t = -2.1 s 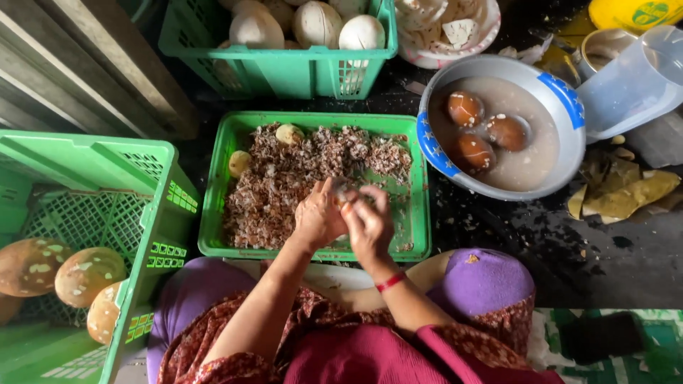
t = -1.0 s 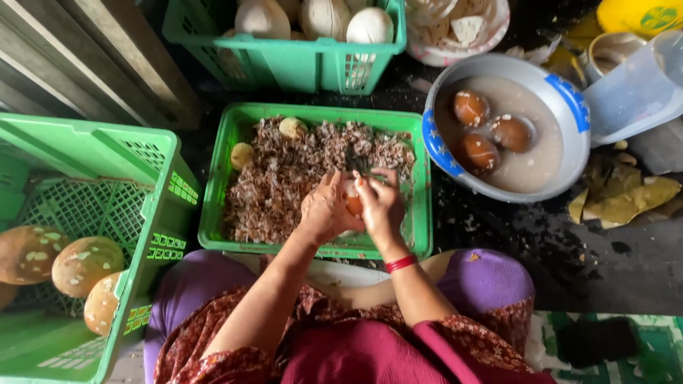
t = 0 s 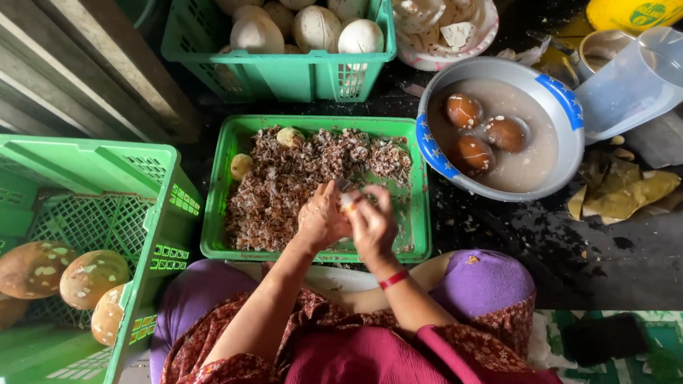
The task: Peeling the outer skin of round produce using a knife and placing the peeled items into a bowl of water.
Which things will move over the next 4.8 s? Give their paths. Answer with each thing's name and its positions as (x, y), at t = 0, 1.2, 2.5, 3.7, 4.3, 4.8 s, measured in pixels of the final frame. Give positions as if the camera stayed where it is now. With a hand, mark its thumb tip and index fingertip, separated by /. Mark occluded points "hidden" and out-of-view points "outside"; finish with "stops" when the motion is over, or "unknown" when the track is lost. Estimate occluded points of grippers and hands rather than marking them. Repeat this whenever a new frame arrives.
partly peeled brown coconut: (346, 207) (356, 205) (350, 207) (356, 219) (364, 218) (357, 211)
dark metal peeling knife: (346, 189) (359, 167) (357, 179) (353, 181) (378, 175) (354, 198)
left hand: (365, 226)/(349, 188) (367, 237)/(356, 188) (352, 210)/(356, 187) (372, 238)/(358, 194) (371, 245)/(367, 185) (380, 230)/(362, 187)
right hand: (345, 206)/(343, 196) (357, 188)/(357, 194) (350, 198)/(350, 192) (352, 190)/(355, 191) (370, 192)/(366, 188) (369, 199)/(366, 187)

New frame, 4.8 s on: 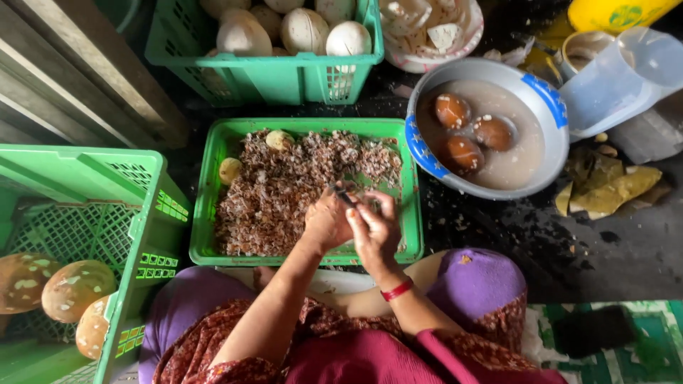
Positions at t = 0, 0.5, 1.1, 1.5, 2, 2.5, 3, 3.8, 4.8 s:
dark metal peeling knife: (345, 198) (356, 177) (362, 173) (360, 186) (371, 178) (362, 173) (361, 172) (375, 182) (365, 174)
left hand: (371, 230)/(352, 188) (364, 229)/(352, 186) (361, 244)/(354, 192) (370, 228)/(344, 182) (369, 227)/(350, 184) (364, 216)/(350, 184) (373, 235)/(357, 188) (359, 233)/(343, 176) (372, 234)/(345, 184)
right hand: (359, 199)/(356, 187) (352, 189)/(351, 194) (360, 185)/(356, 193) (356, 206)/(353, 194) (369, 192)/(366, 205) (361, 192)/(363, 192) (362, 188)/(364, 192) (372, 194)/(362, 200) (367, 183)/(361, 191)

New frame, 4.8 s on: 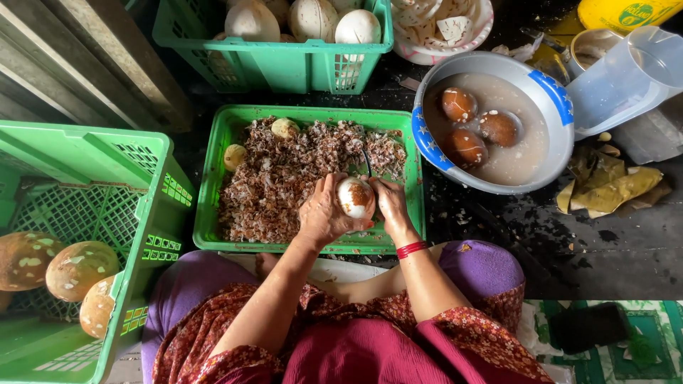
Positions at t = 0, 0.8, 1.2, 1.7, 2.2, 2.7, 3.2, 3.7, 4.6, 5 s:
dark metal peeling knife: (367, 165) (340, 181) (342, 167) (365, 171) (354, 169) (346, 182) (367, 168) (363, 173) (358, 165) (368, 167)
left hand: (373, 225)/(347, 175) (358, 215)/(346, 176) (369, 214)/(352, 181) (371, 229)/(352, 177) (366, 223)/(350, 175) (362, 225)/(350, 183) (367, 221)/(353, 180) (368, 224)/(355, 179) (372, 219)/(355, 180) (377, 228)/(361, 176)
right hand: (369, 175)/(363, 183) (351, 195)/(353, 192) (352, 186)/(352, 180) (366, 179)/(362, 187) (365, 188)/(361, 193) (359, 193)/(358, 191) (364, 184)/(362, 185) (360, 189)/(362, 185) (360, 186)/(363, 184) (376, 180)/(369, 189)

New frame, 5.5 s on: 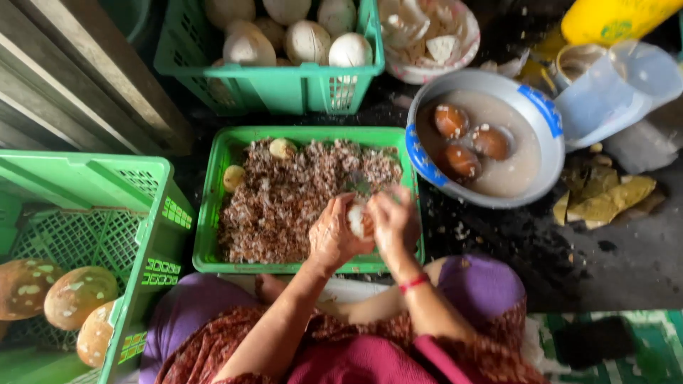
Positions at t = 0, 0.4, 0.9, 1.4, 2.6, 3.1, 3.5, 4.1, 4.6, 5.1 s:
dark metal peeling knife: (363, 188) (345, 203) (354, 188) (373, 181) (347, 200) (347, 184) (344, 185) (368, 180) (378, 177) (382, 183)
left hand: (366, 241)/(354, 194) (367, 235)/(357, 193) (368, 237)/(357, 195) (381, 237)/(345, 193) (379, 238)/(360, 196) (373, 228)/(358, 197) (375, 231)/(359, 196) (381, 243)/(364, 196) (380, 244)/(364, 191) (374, 236)/(360, 185)
right hand: (371, 204)/(375, 199) (358, 209)/(359, 200) (356, 203)/(355, 200) (370, 192)/(365, 193) (364, 199)/(368, 197) (355, 202)/(355, 190) (350, 202)/(349, 187) (371, 197)/(366, 199) (373, 188)/(367, 194) (371, 196)/(367, 197)

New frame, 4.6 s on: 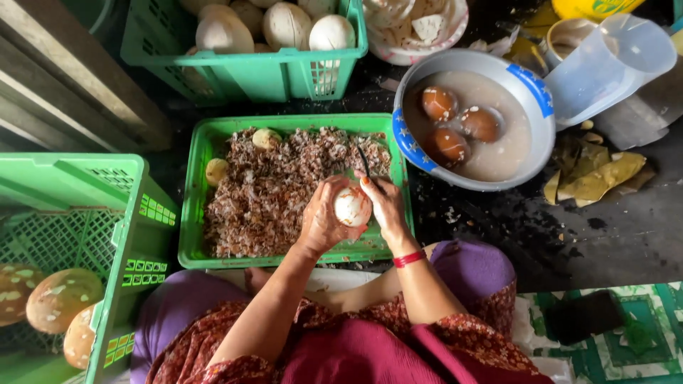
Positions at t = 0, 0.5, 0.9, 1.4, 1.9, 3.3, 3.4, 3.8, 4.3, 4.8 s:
partly peeled brown coconut: (351, 207) (350, 197) (349, 205) (343, 209) (337, 201) (343, 207) (343, 211) (341, 207) (346, 207) (338, 205)
dark metal peeling knife: (364, 165) (369, 171) (361, 166) (339, 179) (316, 184) (346, 178) (331, 189) (358, 173) (362, 166) (353, 175)
left hand: (371, 233)/(351, 180) (365, 225)/(348, 174) (363, 229)/(345, 182) (366, 229)/(346, 183) (351, 209)/(337, 184) (368, 229)/(339, 179) (359, 218)/(339, 180) (351, 245)/(341, 192) (352, 233)/(344, 182) (356, 226)/(338, 178)
right hand: (359, 177)/(354, 183) (359, 185)/(355, 186) (361, 181)/(357, 190) (344, 190)/(346, 193) (328, 203)/(330, 196) (353, 192)/(350, 193) (341, 200)/(342, 194) (361, 186)/(358, 189) (363, 180)/(357, 183) (359, 192)/(356, 191)

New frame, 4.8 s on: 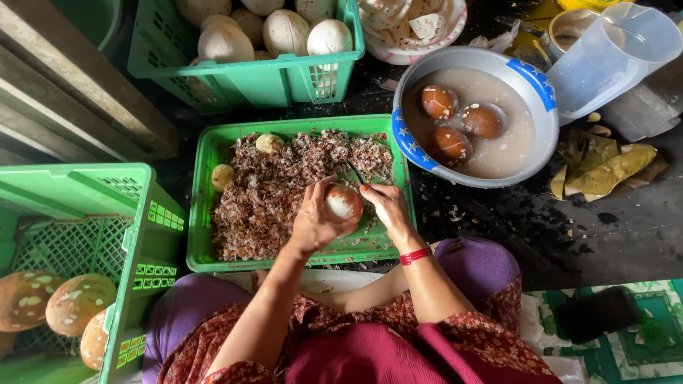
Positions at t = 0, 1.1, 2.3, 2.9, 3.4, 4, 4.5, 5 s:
dark metal peeling knife: (356, 174) (344, 166) (339, 176) (348, 175) (350, 174) (358, 170) (320, 201) (345, 174)
left hand: (359, 224)/(341, 177) (364, 227)/(344, 186) (362, 231)/(344, 189) (364, 235)/(341, 190) (358, 237)/(336, 188) (365, 240)/(346, 193) (362, 227)/(344, 187) (367, 231)/(347, 186)
right hand: (362, 191)/(360, 190) (344, 187)/(344, 191) (343, 184)/(345, 187) (353, 183)/(346, 187) (356, 184)/(350, 186) (355, 190)/(348, 192) (339, 204)/(339, 209) (343, 190)/(348, 195)

